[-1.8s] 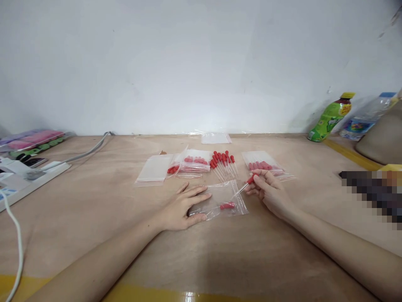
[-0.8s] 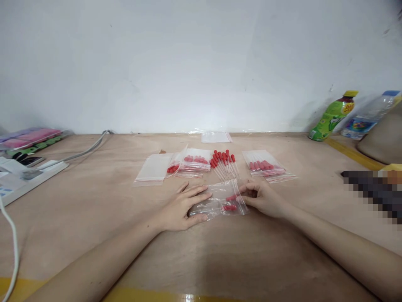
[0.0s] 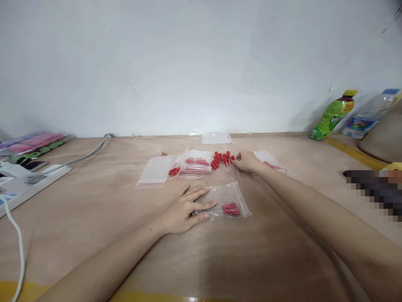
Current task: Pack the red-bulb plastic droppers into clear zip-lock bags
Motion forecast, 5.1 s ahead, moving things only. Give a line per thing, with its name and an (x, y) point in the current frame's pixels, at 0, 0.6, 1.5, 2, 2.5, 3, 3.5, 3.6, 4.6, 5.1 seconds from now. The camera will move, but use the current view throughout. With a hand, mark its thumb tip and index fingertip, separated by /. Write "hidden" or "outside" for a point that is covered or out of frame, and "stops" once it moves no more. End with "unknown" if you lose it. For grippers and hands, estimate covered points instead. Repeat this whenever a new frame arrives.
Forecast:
red-bulb plastic dropper: (236, 165) (251, 177) (223, 200) hidden hidden hidden hidden hidden hidden hidden
red-bulb plastic dropper: hidden hidden hidden (231, 161) (229, 160) (254, 174) (253, 181) (251, 181) (230, 196) (222, 198)
left hand: (208, 215)/(216, 204) (209, 219)/(217, 202) (209, 219)/(217, 199) (209, 219)/(217, 198) (211, 217)/(220, 197) unknown
right hand: (233, 162)/(236, 164) (253, 169)/(255, 159) (236, 198)/(237, 197) (242, 179)/(241, 180) (226, 152)/(227, 156) (258, 156)/(258, 161) (262, 171)/(262, 171) (259, 174)/(259, 174) (242, 192)/(239, 190) (239, 188)/(239, 191)

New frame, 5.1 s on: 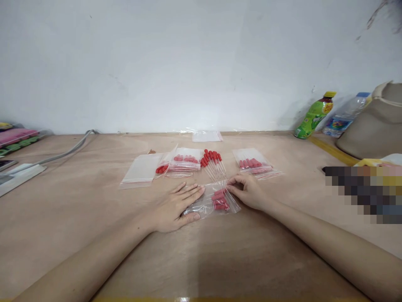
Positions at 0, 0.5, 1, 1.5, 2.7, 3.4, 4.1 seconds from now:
clear zip-lock bag: (213, 199) (213, 199) (213, 199) (212, 199) hidden (211, 198) (234, 165)
red-bulb plastic dropper: hidden (222, 165) (222, 163) (242, 172) (218, 191) (208, 192) hidden
right hand: (228, 186)/(228, 189) (227, 163)/(228, 162) (217, 162)/(215, 161) (242, 167)/(248, 159) (228, 189)/(218, 190) (228, 186)/(222, 191) (250, 158)/(251, 162)

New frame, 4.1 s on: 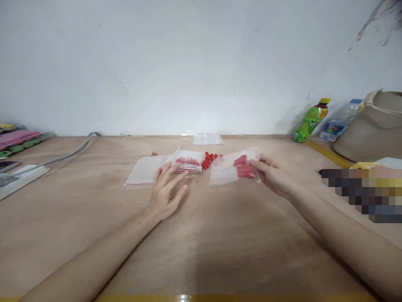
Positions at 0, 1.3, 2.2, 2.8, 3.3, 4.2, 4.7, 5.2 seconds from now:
clear zip-lock bag: (234, 167) (245, 163) stops
clear zip-lock bag: (144, 170) (151, 156) (200, 206) (203, 205) (205, 202) (205, 202) (204, 201) (203, 200)
red-bulb plastic dropper: hidden (223, 165) (239, 179) (235, 184) (234, 183) (234, 180) (234, 185) (216, 203)
left hand: (184, 186)/(187, 172) (148, 164)/(151, 158) (205, 232)/(209, 203) (206, 210)/(207, 193) (209, 212)/(204, 189) (210, 214)/(210, 194) (210, 212)/(207, 190) unknown
right hand: (249, 161)/(251, 164) (224, 163)/(226, 168) (239, 171)/(244, 159) (237, 177)/(244, 169) (237, 177)/(247, 170) (235, 177)/(247, 172) (235, 182)/(244, 176) (223, 208)/(229, 203)

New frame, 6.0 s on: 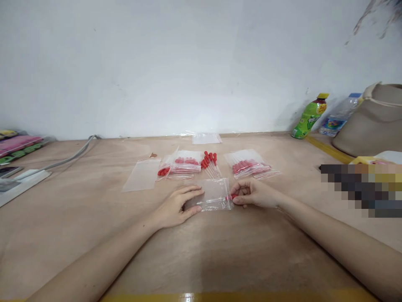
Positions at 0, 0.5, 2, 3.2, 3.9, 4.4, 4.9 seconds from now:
red-bulb plastic dropper: (221, 199) (218, 197) (209, 202) (209, 204) (209, 203) (210, 203) hidden
red-bulb plastic dropper: hidden hidden hidden (246, 168) (223, 197) (210, 198) hidden
left hand: (200, 208)/(206, 192) (202, 208)/(207, 193) (196, 210)/(198, 201) (195, 210)/(205, 197) (195, 210)/(203, 190) (195, 210)/(205, 194) (196, 210)/(205, 196)
right hand: (233, 202)/(231, 198) (231, 198)/(230, 197) (226, 191)/(232, 192) (248, 155)/(252, 153) (234, 198)/(237, 195) (230, 188)/(230, 193) (224, 162)/(226, 165)

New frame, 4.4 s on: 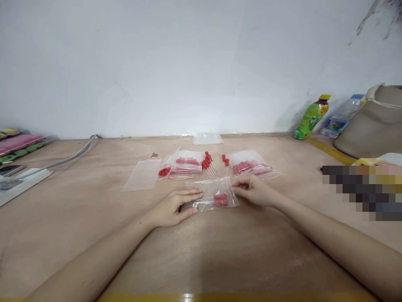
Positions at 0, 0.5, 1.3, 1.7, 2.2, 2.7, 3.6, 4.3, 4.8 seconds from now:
red-bulb plastic dropper: (227, 169) (228, 169) (239, 178) (225, 191) (209, 196) hidden hidden hidden hidden
red-bulb plastic dropper: (225, 164) (225, 164) (225, 164) (225, 164) (225, 164) (223, 164) (234, 179) (212, 193) hidden
right hand: (231, 189)/(231, 193) (225, 163)/(227, 165) (246, 169)/(252, 169) (232, 190)/(237, 189) (226, 192)/(229, 196) (223, 161)/(224, 156) (242, 173)/(247, 170) (224, 189)/(228, 191) (224, 168)/(224, 169)

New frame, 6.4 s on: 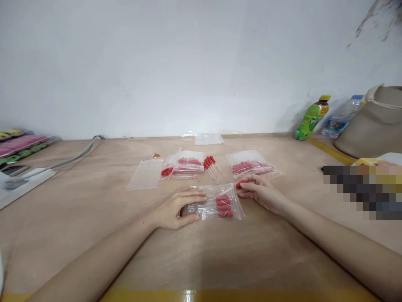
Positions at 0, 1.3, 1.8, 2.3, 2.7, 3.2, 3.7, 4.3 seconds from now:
clear zip-lock bag: (215, 202) (216, 203) (240, 153) (244, 158) stops
clear zip-lock bag: (146, 174) (146, 174) (146, 170) (146, 170) (177, 161) (213, 210) (213, 202) (213, 202)
red-bulb plastic dropper: (229, 190) (213, 195) hidden hidden hidden hidden hidden hidden
red-bulb plastic dropper: hidden hidden hidden (215, 165) (215, 165) (217, 165) (244, 179) (239, 180)
left hand: (199, 218)/(209, 199) (198, 217)/(207, 192) (153, 168)/(153, 162) (149, 174)/(149, 176) (166, 177)/(172, 163) (202, 223)/(212, 202) (203, 215)/(210, 197) (204, 214)/(210, 195)
right hand: (241, 184)/(246, 182) (227, 194)/(231, 197) (246, 150)/(246, 152) (244, 159)/(255, 156) (233, 166)/(231, 165) (217, 166)/(218, 158) (243, 177)/(251, 160) (238, 175)/(247, 167)

